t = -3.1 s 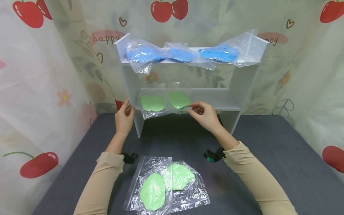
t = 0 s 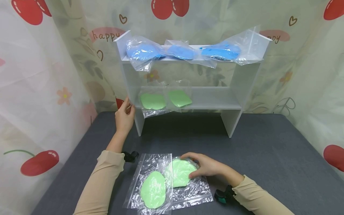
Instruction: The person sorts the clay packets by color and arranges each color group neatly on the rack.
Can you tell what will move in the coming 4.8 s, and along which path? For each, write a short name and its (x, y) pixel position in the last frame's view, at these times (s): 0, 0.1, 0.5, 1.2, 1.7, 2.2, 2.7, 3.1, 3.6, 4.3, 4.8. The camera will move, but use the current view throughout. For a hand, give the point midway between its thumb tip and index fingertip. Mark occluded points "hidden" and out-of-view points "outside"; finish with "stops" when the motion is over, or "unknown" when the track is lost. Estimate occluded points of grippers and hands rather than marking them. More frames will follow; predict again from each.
green clay packet: (182, 173) (182, 173) (183, 171) (187, 165) (190, 156) (193, 149) (197, 141) (200, 136) (203, 128) (207, 109) (210, 99)
right hand: (183, 164) (183, 164) (185, 164) (191, 158) (195, 151) (198, 145) (205, 137) (209, 134) (211, 128) (216, 111) (219, 103)

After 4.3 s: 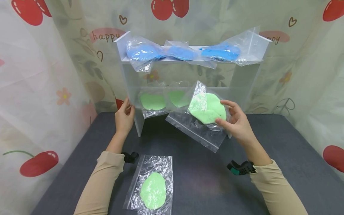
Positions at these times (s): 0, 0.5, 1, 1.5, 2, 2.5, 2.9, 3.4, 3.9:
green clay packet: (207, 109) (210, 100) (213, 95) (211, 95) (209, 98) (206, 98) (204, 98) (200, 99) (199, 98)
right hand: (216, 111) (219, 103) (221, 99) (217, 98) (217, 97) (211, 100) (208, 100) (204, 101) (202, 102)

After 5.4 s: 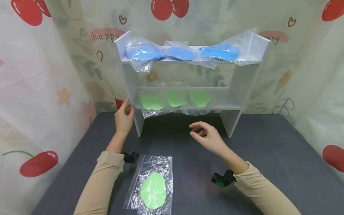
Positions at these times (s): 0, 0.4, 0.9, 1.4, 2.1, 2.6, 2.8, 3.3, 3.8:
green clay packet: (153, 191) (153, 191) (153, 191) (153, 191) (154, 190) (152, 191) (152, 190) (160, 190) (166, 184)
right hand: (189, 130) (180, 143) (173, 154) (167, 158) (158, 166) (159, 167) (159, 167) (164, 168) (171, 164)

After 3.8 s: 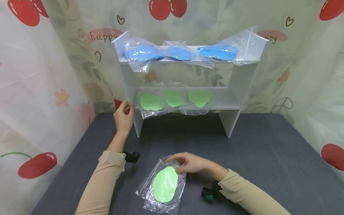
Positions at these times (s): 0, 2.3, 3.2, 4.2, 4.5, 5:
green clay packet: (165, 185) (193, 122) (209, 96) (220, 89) (219, 94) (218, 96)
right hand: (171, 164) (209, 117) (223, 99) (229, 95) (227, 100) (228, 102)

